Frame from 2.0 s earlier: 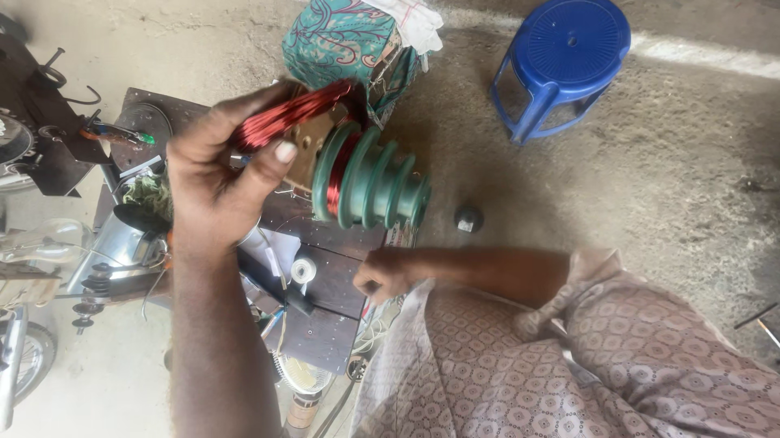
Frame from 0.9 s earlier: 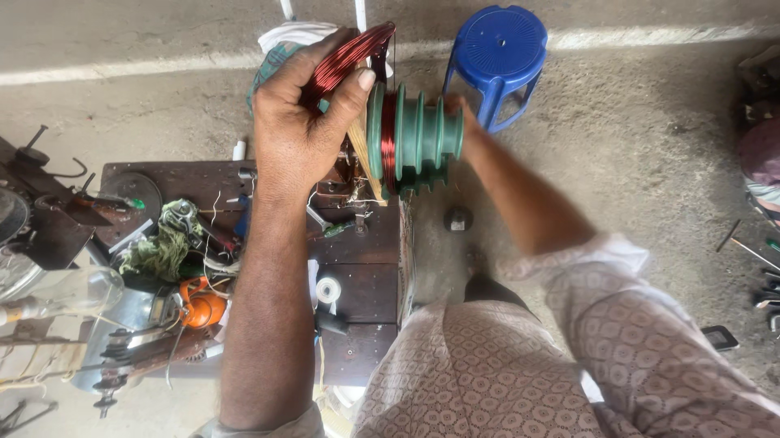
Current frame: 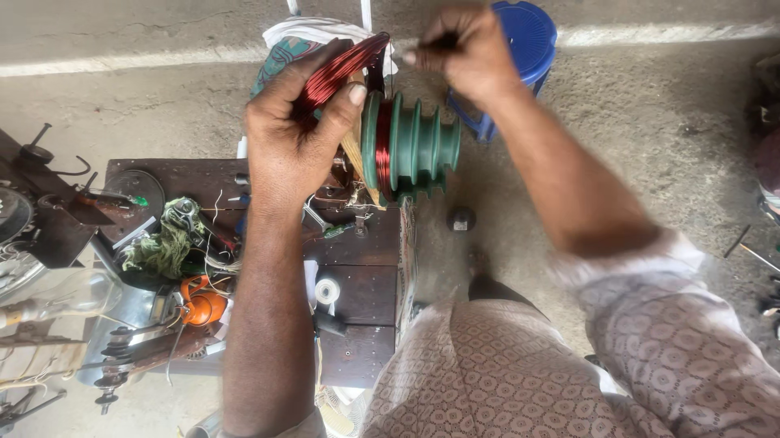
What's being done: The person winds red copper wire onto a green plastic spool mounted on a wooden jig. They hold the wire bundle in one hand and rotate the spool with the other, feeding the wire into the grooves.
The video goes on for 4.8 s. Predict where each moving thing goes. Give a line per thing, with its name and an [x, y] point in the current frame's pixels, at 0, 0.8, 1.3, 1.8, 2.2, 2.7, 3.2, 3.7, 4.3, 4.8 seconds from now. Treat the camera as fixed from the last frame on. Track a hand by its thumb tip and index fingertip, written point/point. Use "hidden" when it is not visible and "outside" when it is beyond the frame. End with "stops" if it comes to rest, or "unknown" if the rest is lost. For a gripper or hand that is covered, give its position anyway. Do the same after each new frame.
right hand: [409, 66]/[424, 62] [388, 128]/[413, 113] [407, 190]/[409, 187] [377, 135]/[411, 116] [390, 86]/[407, 69] [392, 121]/[438, 105] [405, 150]/[400, 143] [392, 221]/[411, 220] [422, 169]/[423, 158] [401, 182]/[425, 186]

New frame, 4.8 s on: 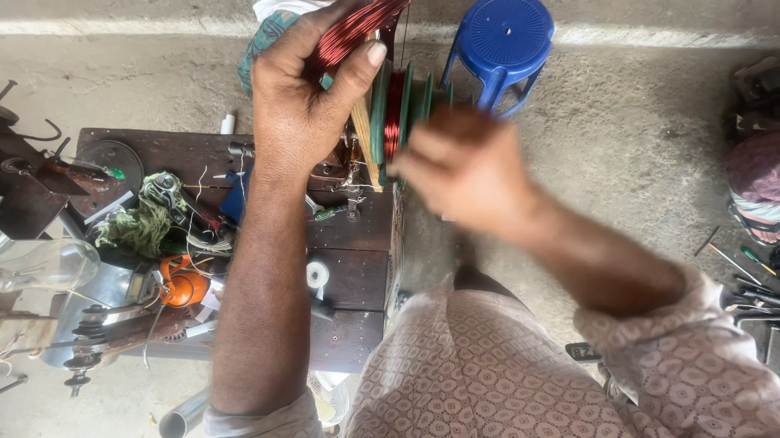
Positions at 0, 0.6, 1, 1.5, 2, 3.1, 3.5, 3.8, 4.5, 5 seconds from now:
right hand: [405, 159]/[430, 165] [401, 196]/[409, 201] [416, 118]/[443, 127] [410, 160]/[410, 164] [414, 122]/[452, 120] [420, 27]/[440, 28] [404, 178]/[408, 189] [404, 174]/[425, 172] [386, 230]/[399, 234] [420, 35]/[442, 35]

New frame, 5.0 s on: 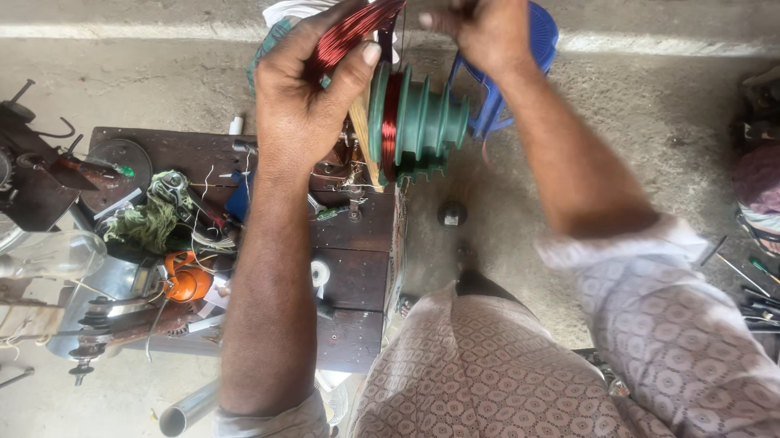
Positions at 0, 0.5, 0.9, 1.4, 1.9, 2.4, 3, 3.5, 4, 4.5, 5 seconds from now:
red copper winding wire: [390, 122] [392, 123] [393, 124] [398, 123] [397, 123] [394, 123] [398, 127] [395, 122] [406, 127] [395, 126] [409, 124]
right hand: [419, 35]/[441, 35] [377, 228]/[394, 234] [410, 44]/[439, 27] [390, 216]/[394, 222] [427, 53]/[439, 52] [378, 236]/[393, 237] [415, 104]/[416, 99] [405, 184]/[431, 187] [411, 147]/[415, 153] [421, 106]/[450, 100] [401, 187]/[403, 189]

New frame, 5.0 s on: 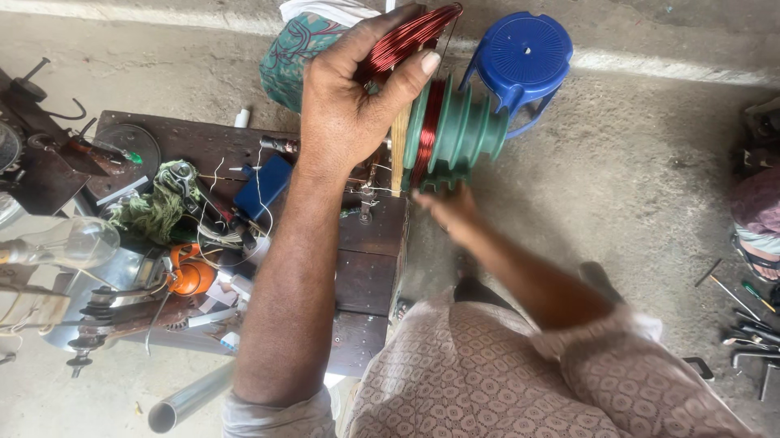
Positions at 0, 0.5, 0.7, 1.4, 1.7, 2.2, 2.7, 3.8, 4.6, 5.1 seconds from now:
red copper winding wire: [428, 129] [423, 131] [417, 130] [424, 136] [427, 128] [429, 134] [449, 126] [453, 129] [470, 115] [445, 135]
left hand: [429, 64]/[410, 15] [427, 65]/[411, 15] [425, 68]/[407, 20] [429, 66]/[411, 15] [431, 65]/[412, 19] [436, 63]/[417, 14] [444, 63]/[424, 19] [451, 63]/[425, 19] [449, 58]/[431, 14] [445, 64]/[424, 18]
right hand: [414, 192]/[416, 194] [446, 68]/[469, 65] [440, 104]/[437, 108] [444, 92]/[476, 79] [433, 143]/[441, 153] [437, 154]/[469, 154] [421, 174]/[422, 182] [410, 226]/[417, 230] [423, 183]/[426, 191] [468, 72]/[497, 63]

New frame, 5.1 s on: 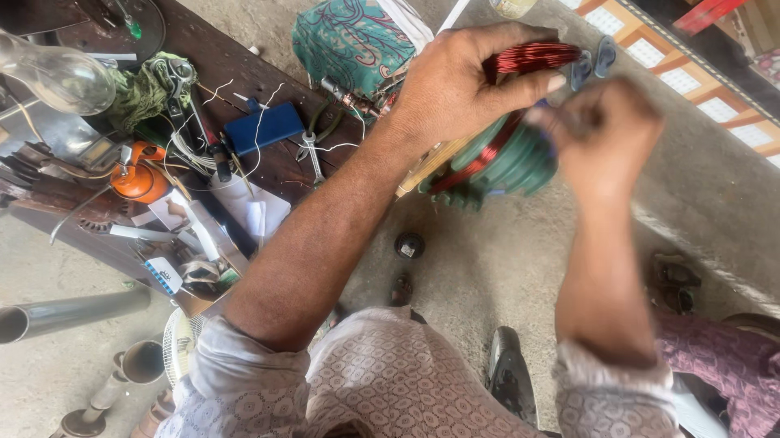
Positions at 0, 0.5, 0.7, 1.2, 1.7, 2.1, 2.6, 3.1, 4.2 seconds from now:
right hand: [534, 111]/[562, 115] [411, 209]/[413, 223] [438, 216]/[453, 225] [524, 101]/[528, 94] [523, 84]/[528, 89] [426, 180]/[426, 183] [540, 109]/[570, 120] [426, 202]/[423, 210] [426, 219]/[441, 230]

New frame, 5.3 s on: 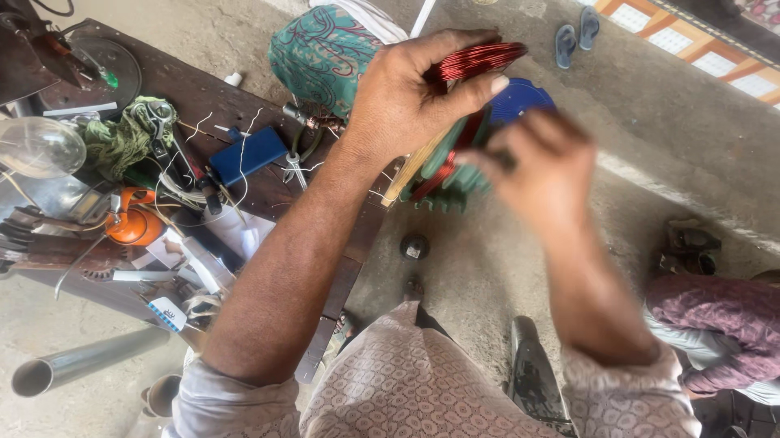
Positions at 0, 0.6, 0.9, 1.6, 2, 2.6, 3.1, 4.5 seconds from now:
right hand: [460, 156]/[495, 153] [401, 211]/[406, 225] [460, 176]/[485, 188] [386, 242]/[394, 246] [494, 66]/[515, 75] [403, 233]/[420, 237] [438, 164]/[444, 168] [431, 234]/[464, 238]

